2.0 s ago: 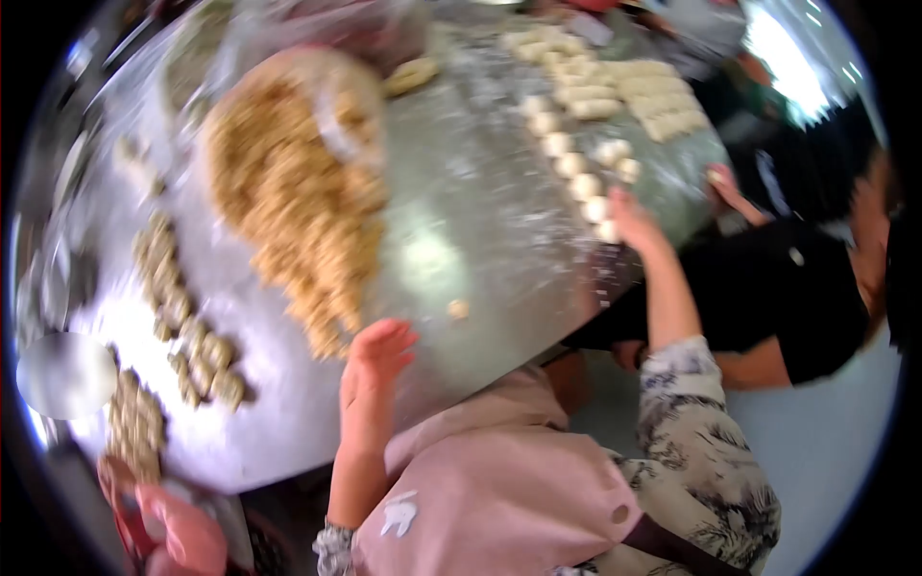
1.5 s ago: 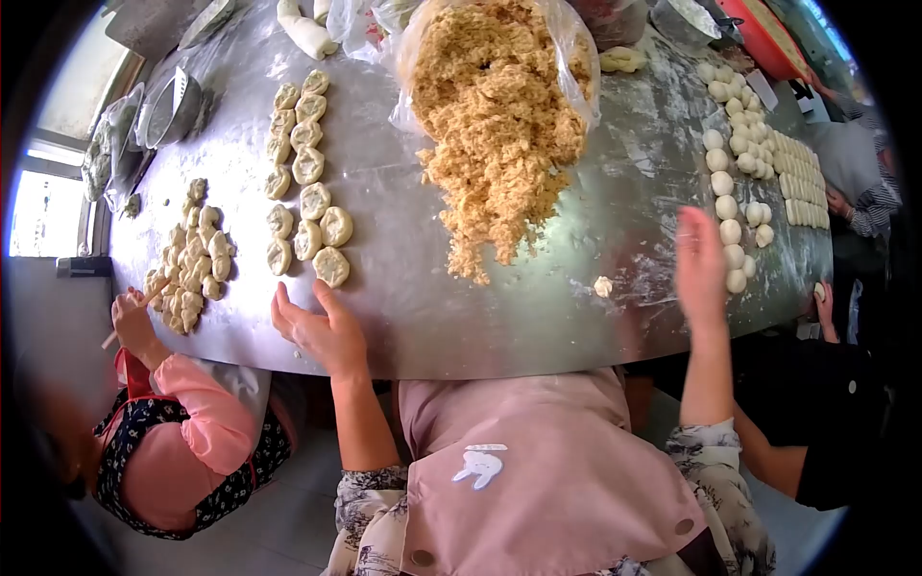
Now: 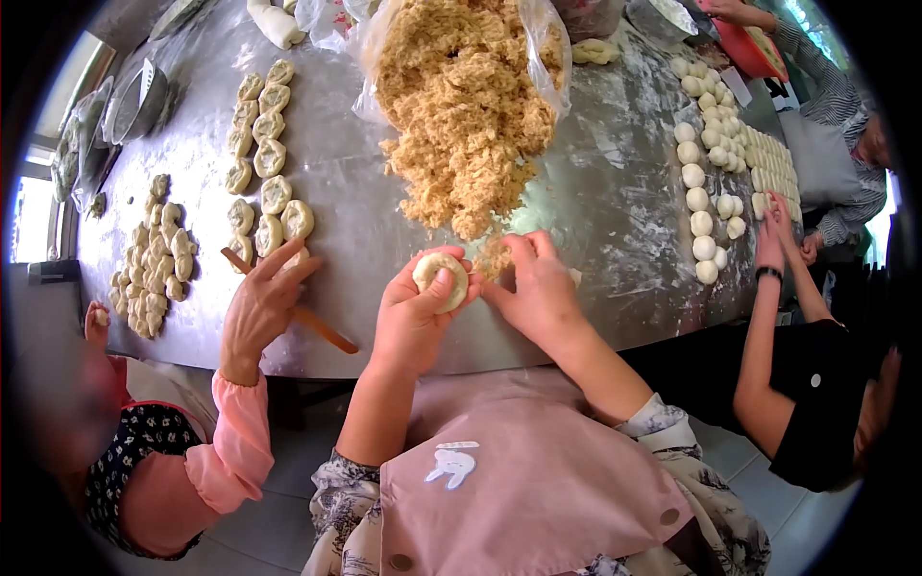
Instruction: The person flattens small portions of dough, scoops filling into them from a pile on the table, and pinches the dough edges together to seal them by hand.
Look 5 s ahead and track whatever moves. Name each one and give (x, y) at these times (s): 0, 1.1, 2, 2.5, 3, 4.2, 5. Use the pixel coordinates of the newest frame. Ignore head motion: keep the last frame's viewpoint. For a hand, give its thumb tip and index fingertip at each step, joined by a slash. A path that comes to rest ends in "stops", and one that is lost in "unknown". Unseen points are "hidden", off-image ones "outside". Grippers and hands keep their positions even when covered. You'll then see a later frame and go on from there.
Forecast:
small white dough piece: (439, 279) (473, 263) (487, 273) (491, 270) (511, 247) hidden hidden
left hand: (447, 266)/(455, 250) (474, 251)/(489, 232) (489, 266)/(507, 245) (499, 267)/(518, 244) (504, 259)/(508, 219) (549, 347)/(538, 251) (518, 295)/(506, 294)
right hand: (493, 274)/(507, 244) (496, 260)/(489, 240) (468, 294)/(482, 248) (491, 264)/(491, 246) (563, 207)/(522, 183) (497, 265)/(517, 197) (504, 293)/(506, 282)

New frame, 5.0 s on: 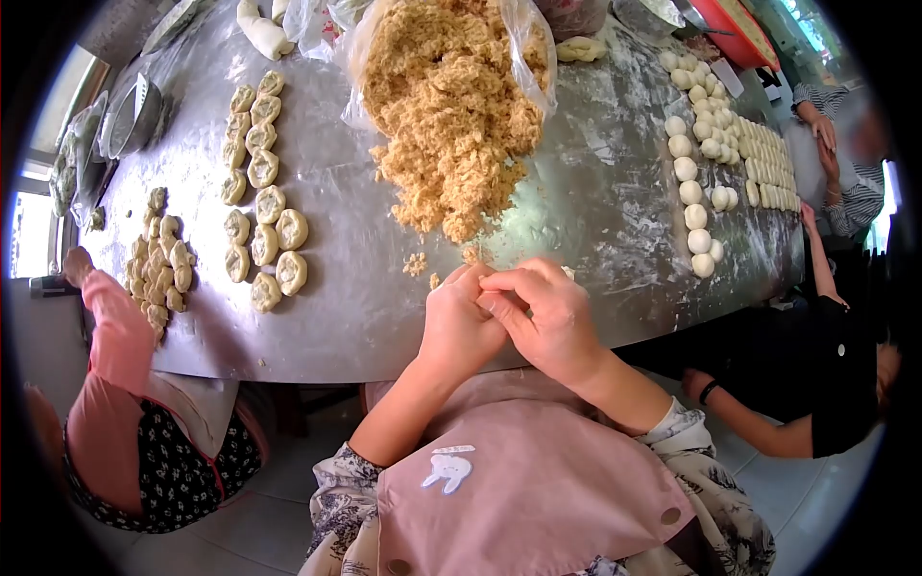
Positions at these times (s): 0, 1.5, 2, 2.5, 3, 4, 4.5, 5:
small white dough piece: hidden (463, 270) (458, 280) (464, 298) (475, 305) (743, 239) (733, 234) (722, 230)
left hand: (510, 295)/(498, 294) (373, 265)/(451, 227) (392, 248)/(463, 254) (437, 267)/(488, 252) (467, 278)/(513, 284) (430, 272)/(460, 252) (474, 278)/(494, 267) (284, 279)/(257, 278)
right hand: (494, 294)/(495, 283) (478, 265)/(475, 247) (479, 264)/(454, 259) (499, 273)/(462, 291) (494, 294)/(460, 269) (751, 228)/(745, 239) (715, 211)/(712, 217) (704, 216)/(701, 206)

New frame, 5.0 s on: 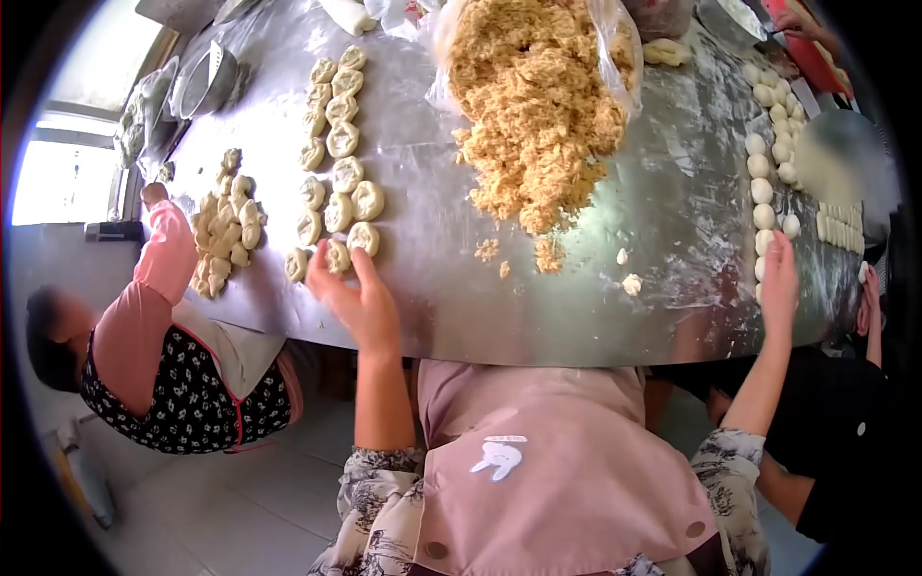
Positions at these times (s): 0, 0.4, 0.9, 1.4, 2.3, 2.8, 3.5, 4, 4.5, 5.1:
small white dough piece: (336, 256) (329, 260) (360, 270) (538, 281) (537, 245) (550, 257) (556, 252) (561, 255) hidden hidden
pinch of golden filling: hidden hidden (582, 214) (582, 236) (553, 244) (556, 257) hidden hidden hidden hidden
left hand: (355, 248)/(327, 244) (343, 249)/(320, 259) (327, 260)/(346, 238) (507, 258)/(518, 249) (540, 234)/(547, 214) (543, 243)/(564, 226) (566, 254)/(579, 222) (555, 259)/(579, 235) (595, 304)/(535, 184) (590, 336)/(599, 270)
right hand: (773, 244)/(773, 233) (560, 254)/(562, 212) (590, 231)/(588, 214) (599, 245)/(594, 225) (569, 255)/(564, 231) (551, 299)/(575, 210) (558, 249)/(553, 232) (573, 265)/(562, 188) (541, 257)/(552, 202) (562, 279)/(568, 204)

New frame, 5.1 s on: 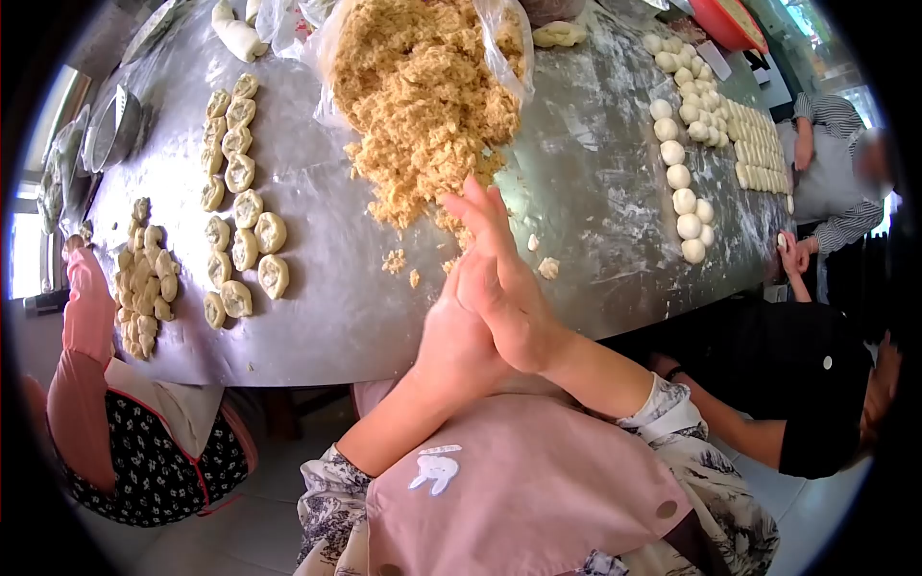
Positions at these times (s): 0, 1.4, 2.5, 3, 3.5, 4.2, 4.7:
small white dough piece: hidden (430, 263) (483, 266) (691, 199) (693, 194) stops
pinch of golden filling: hidden hidden hidden hidden hidden (471, 234) (491, 218)
left hand: (511, 328)/(507, 260) (350, 228)/(419, 242) (409, 276)/(454, 177) (472, 219)/(509, 195) (453, 248)/(493, 241) (286, 334)/(262, 324) (288, 309)/(274, 317)
right hand: (461, 277)/(459, 200) (495, 288)/(498, 237) (511, 246)/(483, 253) (712, 191)/(693, 180) (696, 163)/(694, 168) (476, 241)/(475, 213) (488, 223)/(490, 204)

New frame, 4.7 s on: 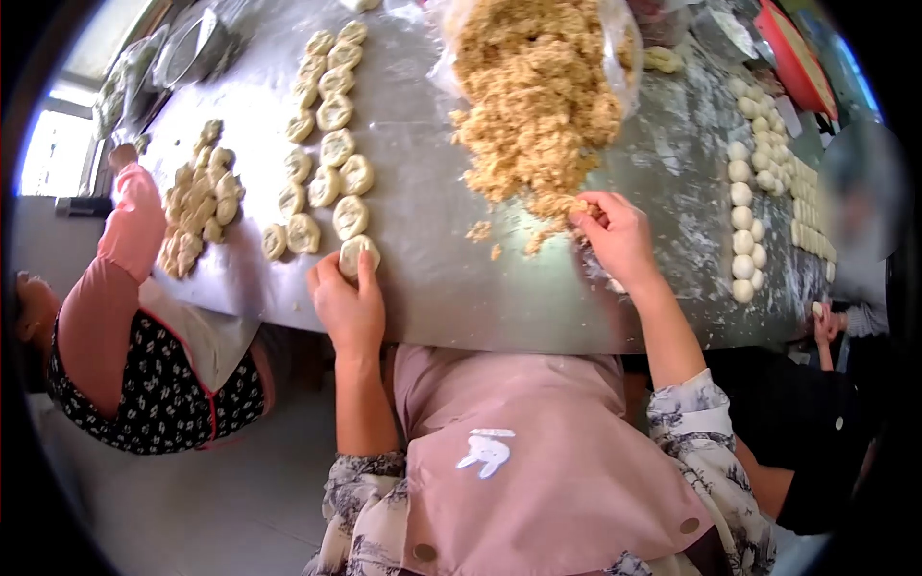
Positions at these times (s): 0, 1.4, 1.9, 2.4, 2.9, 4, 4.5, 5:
small white dough piece: (357, 258) (515, 236) (514, 240) (540, 261) (543, 232) hidden hidden (557, 273)
pinch of golden filling: (582, 213) (535, 236) (525, 240) hidden hidden hidden hidden hidden
left hand: (362, 255)/(343, 260) (516, 220)/(526, 202) (513, 227)/(528, 211) (544, 243)/(556, 220) (554, 228)/(564, 198) (603, 346)/(581, 202) (575, 337)/(593, 265) (565, 279)/(565, 269)
right hand: (578, 216)/(583, 199) (550, 247)/(547, 221) (584, 209)/(583, 190) (522, 288)/(535, 223) (568, 217)/(558, 190) (553, 245)/(571, 170) (586, 213)/(589, 156) (562, 284)/(566, 265)

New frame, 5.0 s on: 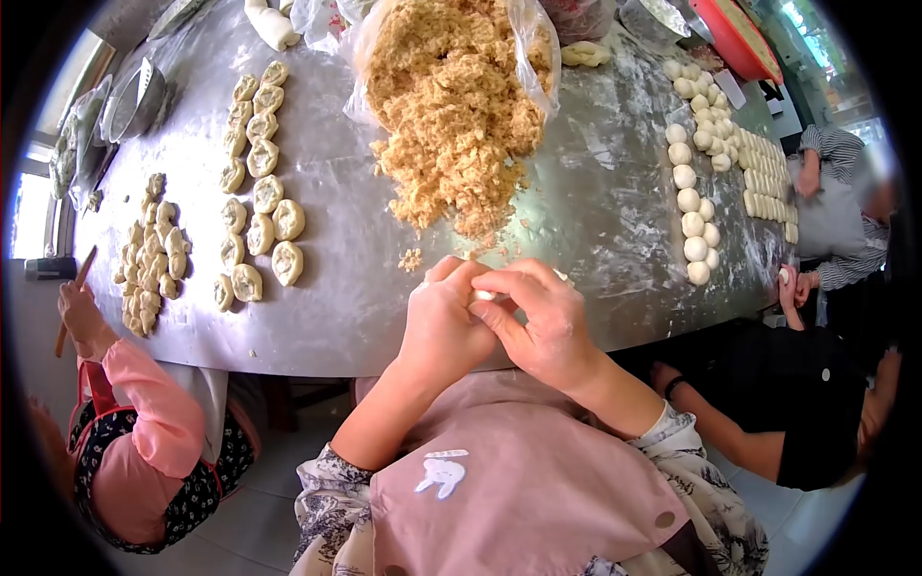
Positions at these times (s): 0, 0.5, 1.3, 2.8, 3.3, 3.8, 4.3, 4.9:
small white dough piece: (483, 294) (475, 305) (465, 277) (694, 207) (709, 183) stops
small white dough piece: hidden hidden (293, 309) (293, 309) (293, 309) (293, 309) (290, 308) (345, 309)
pinch of golden filling: hidden hidden hidden hidden hidden hidden (470, 226) (461, 245)
left hand: (493, 298)/(491, 288) (508, 303)/(508, 279) (353, 244)/(445, 212) (450, 269)/(487, 228) (458, 278)/(476, 268) (360, 299)/(364, 282) (296, 303)/(274, 306) (344, 297)/(345, 286)
right hand: (486, 305)/(486, 286) (576, 282)/(578, 269) (489, 270)/(464, 263) (710, 206)/(690, 191) (711, 168)/(710, 177) (728, 165)/(716, 158) (472, 261)/(474, 219) (477, 259)/(476, 234)

